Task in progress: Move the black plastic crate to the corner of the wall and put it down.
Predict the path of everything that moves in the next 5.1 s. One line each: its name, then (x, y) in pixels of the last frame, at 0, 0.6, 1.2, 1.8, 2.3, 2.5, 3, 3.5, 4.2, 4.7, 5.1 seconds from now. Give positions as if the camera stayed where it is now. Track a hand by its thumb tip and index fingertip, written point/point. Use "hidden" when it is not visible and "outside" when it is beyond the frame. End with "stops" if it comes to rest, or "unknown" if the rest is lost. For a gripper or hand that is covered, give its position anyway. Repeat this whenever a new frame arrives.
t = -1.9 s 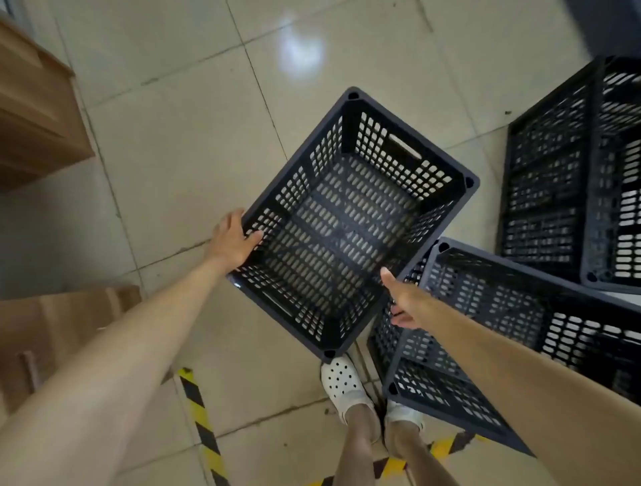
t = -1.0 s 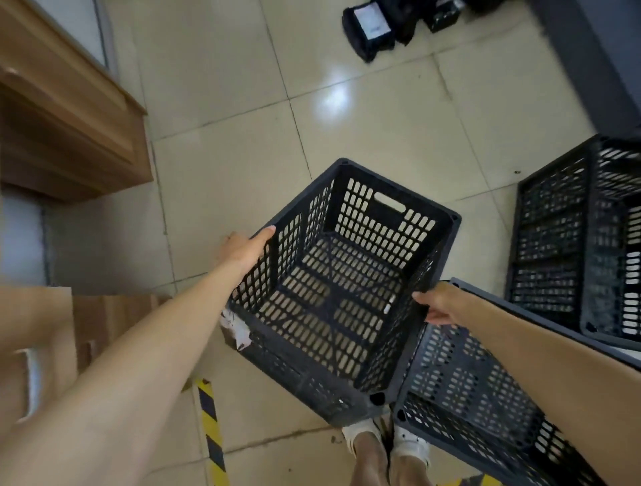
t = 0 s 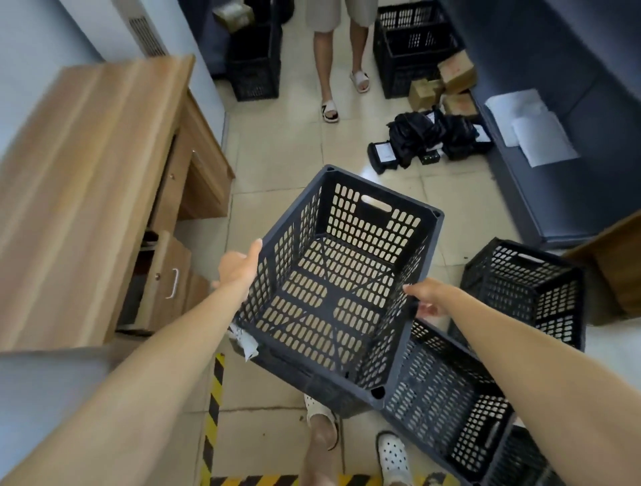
black plastic crate with torn white label: (333, 291) outside outside outside outside outside outside outside outside outside outside
left hand: (259, 240)/(255, 265) (146, 474)/(165, 481) outside outside outside outside outside outside outside outside outside
right hand: (403, 288)/(409, 296) (376, 412)/(375, 418) outside outside outside outside outside (62, 465)/(57, 456) (92, 456)/(100, 440) outside outside

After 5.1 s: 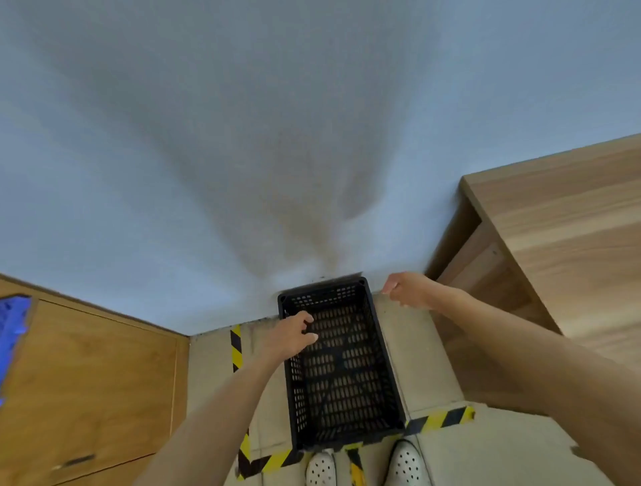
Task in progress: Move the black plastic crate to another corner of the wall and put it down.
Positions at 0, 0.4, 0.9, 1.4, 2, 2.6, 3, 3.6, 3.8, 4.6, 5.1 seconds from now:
left hand: (316, 333)/(312, 320) (318, 331)/(322, 308) (438, 434)/(472, 399) unknown
right hand: (392, 292)/(386, 294) (446, 329)/(435, 328) outside unknown

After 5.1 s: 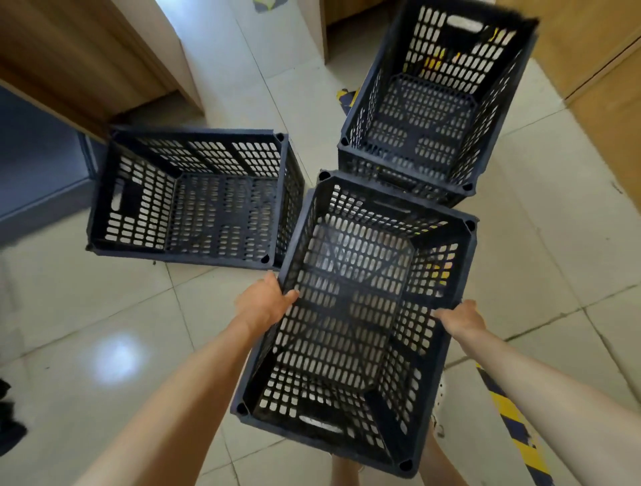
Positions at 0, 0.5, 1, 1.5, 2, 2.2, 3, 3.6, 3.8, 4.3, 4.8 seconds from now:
black plastic crate: (356, 321) (402, 256) hidden hidden hidden hidden hidden hidden hidden outside outside
left hand: (297, 288)/(274, 284) (304, 96)/(243, 120) unknown
right hand: (436, 311)/(460, 309) (618, 191)/(607, 201) unknown

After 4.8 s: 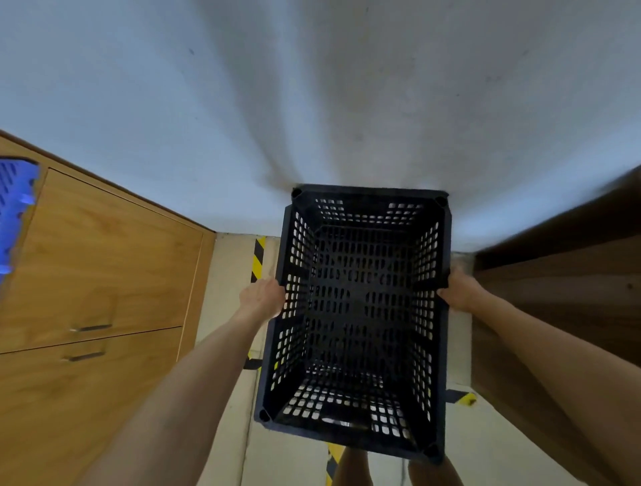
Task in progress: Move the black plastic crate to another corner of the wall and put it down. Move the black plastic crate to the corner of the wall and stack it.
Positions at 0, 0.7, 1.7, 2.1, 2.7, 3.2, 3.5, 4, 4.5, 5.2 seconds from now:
black plastic crate: (358, 316) (352, 317) (350, 318) (342, 295) stops
left hand: (274, 288)/(271, 297) (265, 303)/(263, 298) (256, 302)/(255, 295) (242, 326)/(244, 289) outside outside outside unknown
right hand: (438, 291)/(453, 275) (434, 303)/(442, 291) (431, 309)/(435, 306) (339, 304)/(340, 280) outside outside outside unknown

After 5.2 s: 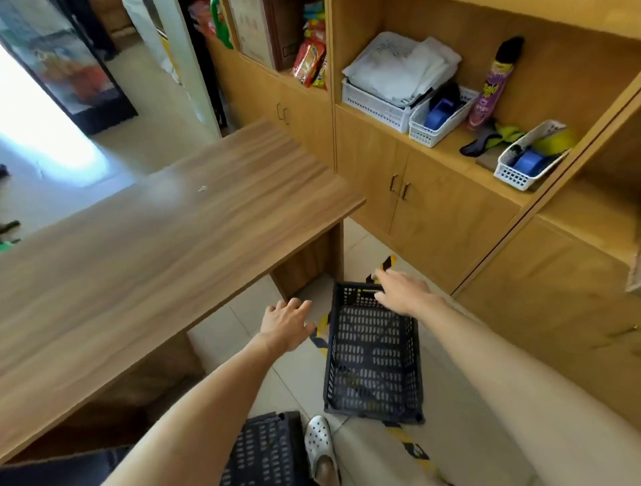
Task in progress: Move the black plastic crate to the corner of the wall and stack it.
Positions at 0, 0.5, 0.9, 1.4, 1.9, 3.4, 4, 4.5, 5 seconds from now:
black plastic crate: (374, 353) (374, 353) (374, 353) (368, 344) (376, 350) (468, 345) outside outside outside
left hand: (317, 319)/(310, 300) (348, 316)/(342, 299) (353, 331)/(341, 317) (348, 335)/(332, 323) (355, 327)/(345, 331) (479, 256)/(471, 241) outside outside unknown
right hand: (378, 289)/(377, 277) (420, 334)/(421, 320) (417, 337)/(423, 328) (408, 354)/(419, 355) (416, 359)/(426, 373) (570, 398)/(566, 421) outside outside unknown

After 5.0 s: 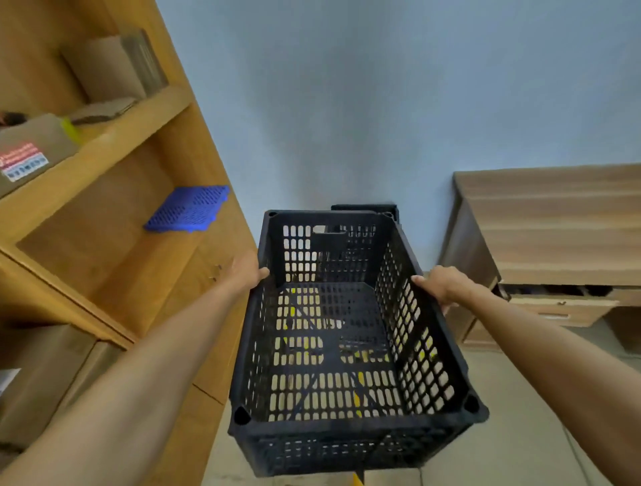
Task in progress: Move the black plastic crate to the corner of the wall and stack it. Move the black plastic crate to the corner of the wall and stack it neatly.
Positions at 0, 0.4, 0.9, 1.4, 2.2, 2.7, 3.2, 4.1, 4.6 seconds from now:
black plastic crate: (346, 341) (369, 246) (378, 200) (364, 192) (363, 197) (363, 196) (365, 200) (365, 200) hidden
left hand: (266, 270)/(257, 270) (307, 211)/(297, 205) (326, 186)/(320, 178) (325, 180)/(318, 174) (314, 195)/(313, 183) (323, 188)/(315, 175) (390, 167)/(398, 160) (629, 263)/outside outside
right hand: (413, 274)/(431, 297) (423, 215)/(440, 230) (423, 181)/(436, 191) (404, 180)/(415, 185) (402, 184)/(412, 190) (402, 185)/(413, 188) (429, 197)/(435, 195) outside outside

